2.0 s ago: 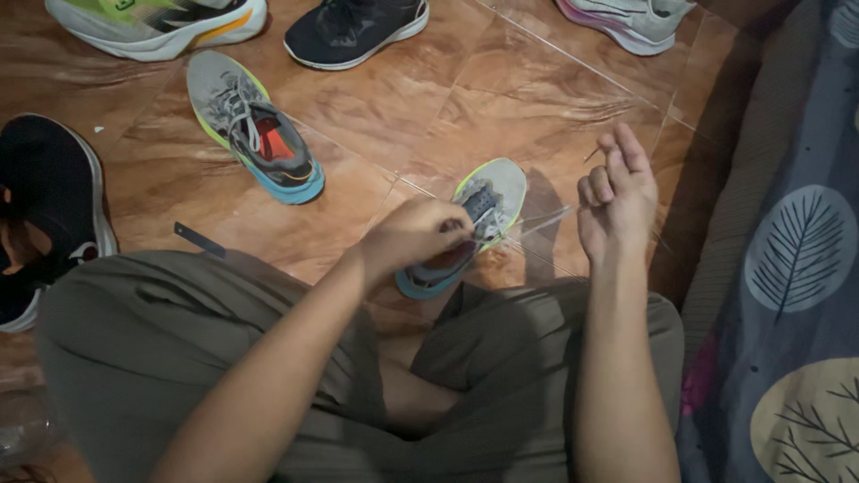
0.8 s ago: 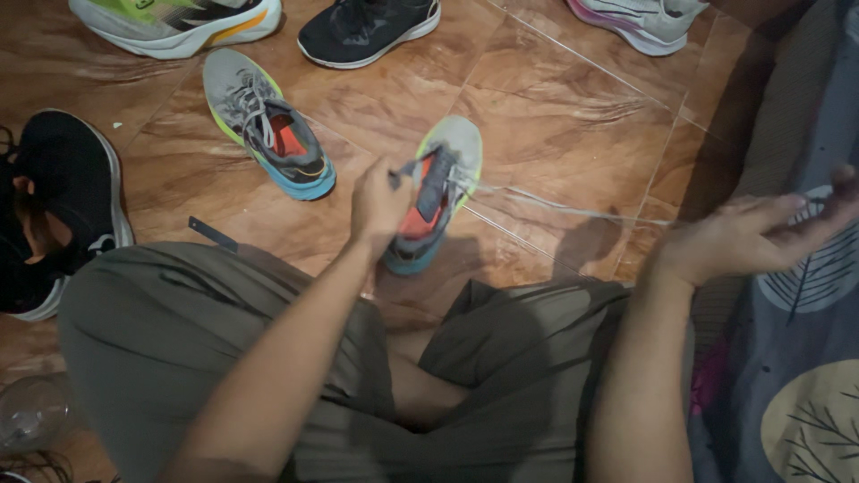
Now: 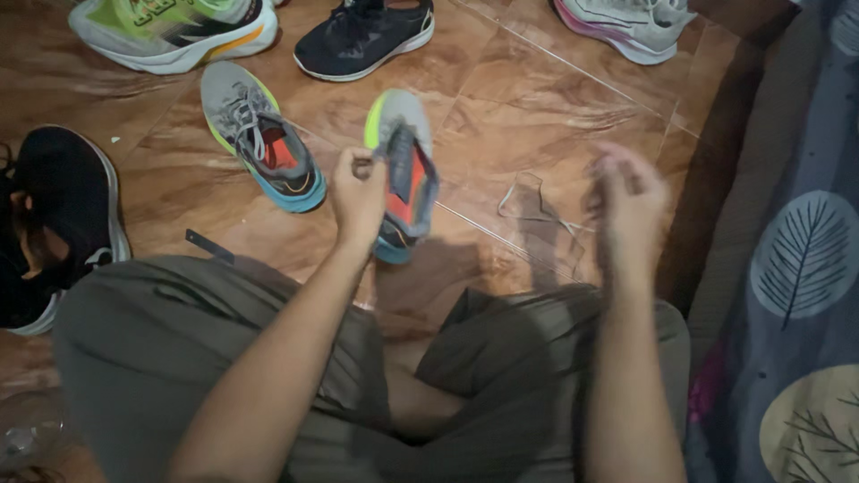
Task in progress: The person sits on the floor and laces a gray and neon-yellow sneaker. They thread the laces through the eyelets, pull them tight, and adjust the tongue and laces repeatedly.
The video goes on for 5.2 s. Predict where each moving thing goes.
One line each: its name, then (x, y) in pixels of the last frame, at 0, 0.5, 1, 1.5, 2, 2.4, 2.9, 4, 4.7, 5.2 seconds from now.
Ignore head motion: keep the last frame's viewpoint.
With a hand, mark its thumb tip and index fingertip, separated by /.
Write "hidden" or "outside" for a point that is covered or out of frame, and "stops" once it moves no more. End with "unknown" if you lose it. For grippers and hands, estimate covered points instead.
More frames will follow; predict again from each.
gray and neon-yellow sneaker: (401, 174) (439, 208) (441, 205) (437, 203) (443, 203) (475, 177) (472, 174) (458, 185) (475, 166) (476, 187)
left hand: (378, 159)/(375, 158) (412, 183)/(422, 178) (414, 188)/(424, 181) (409, 183)/(417, 176) (415, 186)/(423, 185) (426, 184)/(439, 179) (432, 181)/(442, 174) (450, 176)/(458, 166) (450, 182)/(457, 174) (456, 192)/(464, 184)
right hand: (604, 165)/(597, 152) (458, 219)/(450, 213) (445, 227)/(437, 203) (441, 227)/(433, 212) (438, 224)/(427, 214) (457, 195)/(454, 192) (482, 180)/(483, 168) (470, 184)/(470, 173) (468, 185)/(469, 184) (463, 193)/(470, 198)

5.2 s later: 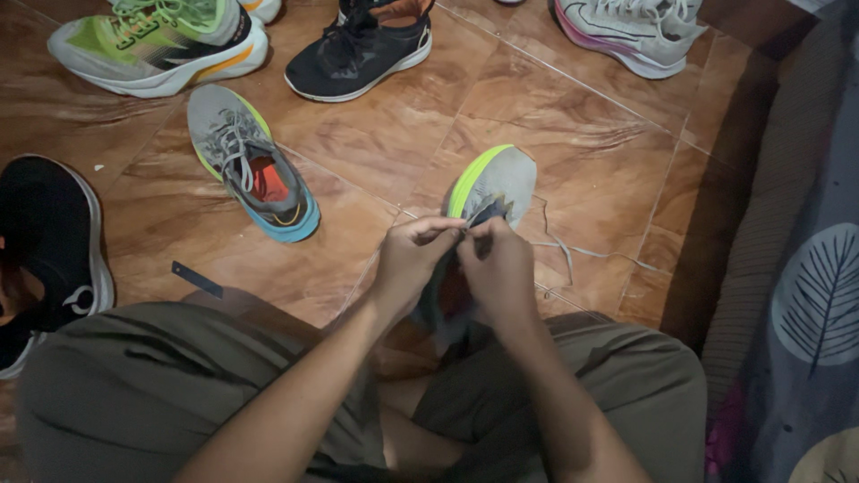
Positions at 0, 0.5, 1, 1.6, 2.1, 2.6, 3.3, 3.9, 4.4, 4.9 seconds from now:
gray and neon-yellow sneaker: (476, 228) (459, 251) (450, 259) (448, 264) stops
light gray shoelace: (553, 243) (554, 243) (551, 246) (549, 248) (548, 251) (541, 243) (514, 221) (524, 247) stops
left hand: (455, 234)/(463, 224) (437, 231)/(452, 229) (442, 241)/(450, 229) (428, 226)/(431, 220) (441, 215)/(440, 200) (456, 247)/(455, 227) (443, 240)/(444, 231) (441, 244)/(443, 235) stops
right hand: (463, 235)/(470, 239) (453, 238)/(452, 238) (451, 240)/(453, 235) (439, 247)/(440, 232) (445, 242)/(449, 240) (463, 224)/(463, 231) (602, 192)/(599, 205) (445, 241)/(445, 219) (458, 243)/(461, 232) (453, 242)/(455, 234)

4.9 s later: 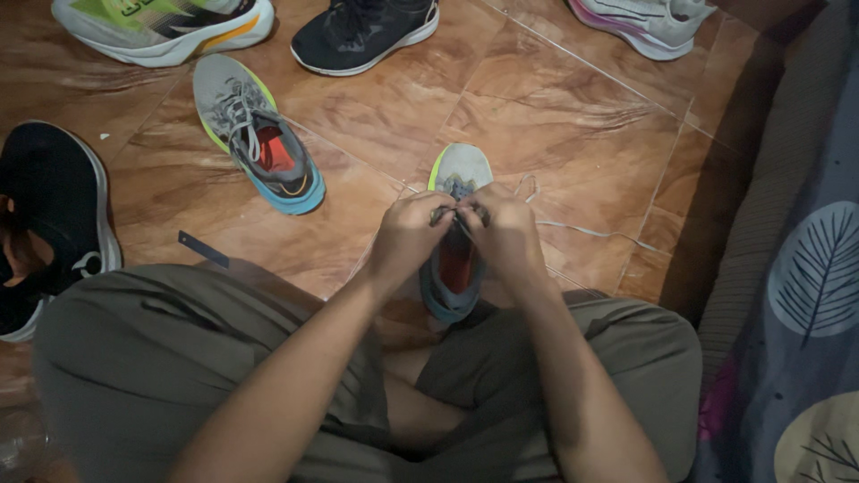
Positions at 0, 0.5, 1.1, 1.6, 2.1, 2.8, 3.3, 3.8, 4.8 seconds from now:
light gray shoelace: (534, 217) (499, 220) (471, 228) (506, 207) (505, 208) (488, 217) (496, 206) (482, 231) (490, 214)
right hand: (461, 210)/(463, 202) (514, 177)/(518, 173) (481, 192)/(478, 181) (457, 209)/(451, 230) (453, 214)/(450, 233) (508, 194)/(511, 193) (586, 205)/(578, 211) (502, 187)/(507, 169) (536, 184)/(540, 189)

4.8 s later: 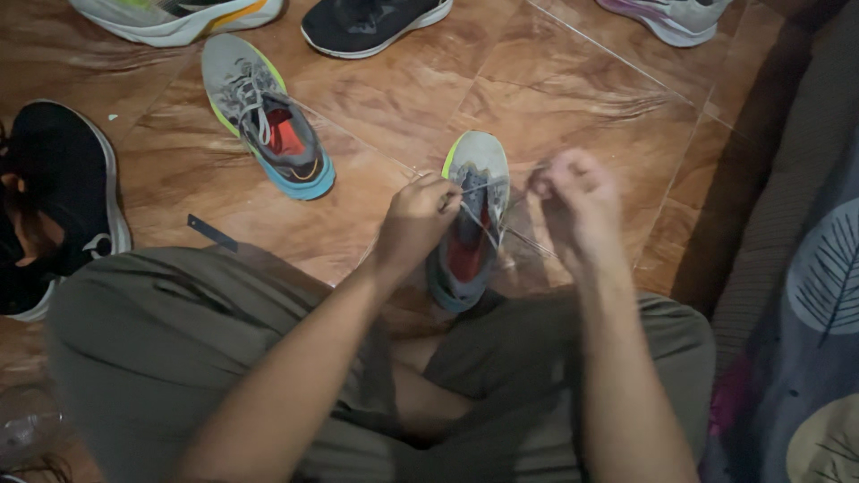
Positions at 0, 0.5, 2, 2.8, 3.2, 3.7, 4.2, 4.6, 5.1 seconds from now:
light gray shoelace: (505, 201) (531, 183) (533, 180) (518, 184) (522, 181) (483, 199) (451, 207) (461, 193) (508, 205)
left hand: (458, 197)/(456, 189) (457, 197)/(457, 189) (467, 202)/(485, 204) (415, 112)/(432, 116) (465, 198)/(449, 176) (455, 216)/(447, 203) (446, 212)/(425, 204) (443, 210)/(439, 209) (445, 222)/(442, 201)
right hand: (554, 171)/(557, 176) (682, 162)/(656, 188) (682, 146)/(662, 165) (675, 145)/(658, 165) (679, 150)/(663, 169) (525, 185)/(517, 161) (467, 194)/(469, 197) (474, 181)/(474, 190) (517, 162)/(513, 173)

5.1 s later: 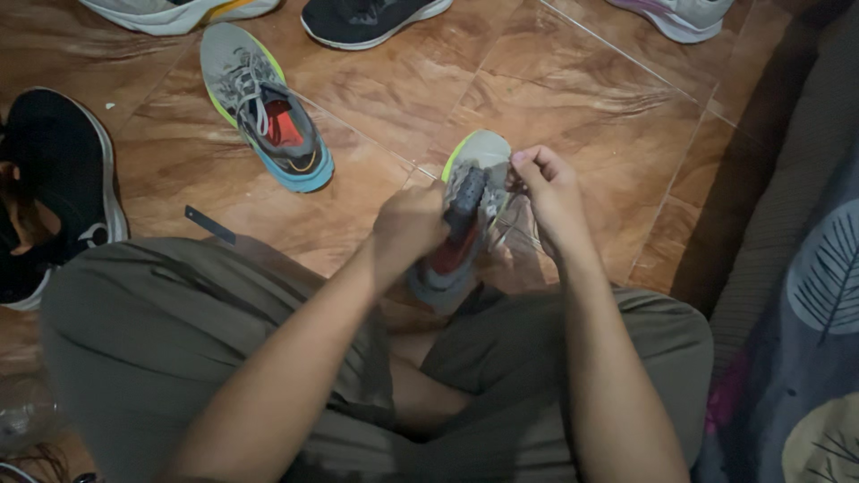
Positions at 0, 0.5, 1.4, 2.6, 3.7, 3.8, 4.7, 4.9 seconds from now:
light gray shoelace: (507, 201) (502, 193) (503, 185) (481, 183) (499, 180) (497, 180) (537, 144) (538, 149)
left hand: (443, 217)/(440, 196) (455, 172)/(454, 176) (467, 144)/(477, 133) (442, 203)/(425, 200) (414, 221)/(403, 212) (454, 200)/(453, 149) (470, 146)/(476, 146) (459, 140)/(462, 139)
right hand: (517, 157)/(512, 168) (528, 150)/(522, 164) (523, 157)/(517, 169) (511, 166)/(510, 177) (548, 165)/(547, 171) (536, 178)/(538, 175) (625, 161)/(621, 157) (627, 178)/(629, 173)

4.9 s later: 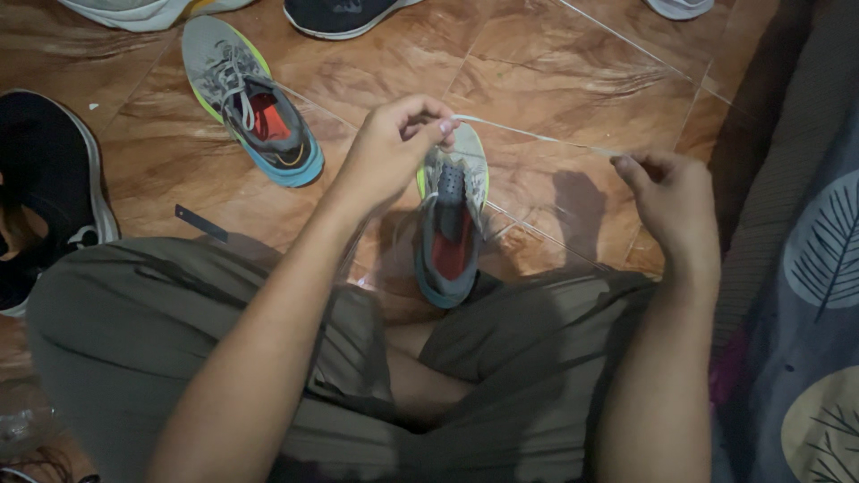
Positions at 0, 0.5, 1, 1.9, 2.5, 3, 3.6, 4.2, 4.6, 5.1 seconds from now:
light gray shoelace: (530, 136) (576, 161) (551, 160) (529, 148) (532, 149) (537, 130) (463, 141) (444, 187) (403, 142) (398, 157)
left hand: (450, 128)/(453, 127) (437, 194)/(431, 164) (444, 209)/(434, 197) (412, 228)/(412, 210) (531, 189)/(528, 135) (455, 140)/(448, 152) (348, 84)/(324, 65) (467, 133)/(482, 132) (323, 32)/(334, 35) (371, 38)/(392, 44)
right hand: (621, 164)/(623, 159) (695, 137)/(680, 136) (716, 126)/(701, 124) (677, 119)/(687, 99) (588, 155)/(579, 116) (701, 127)/(701, 107) (697, 148)/(725, 116) (472, 171)/(458, 160) (517, 154)/(512, 146) (463, 223)/(483, 197)

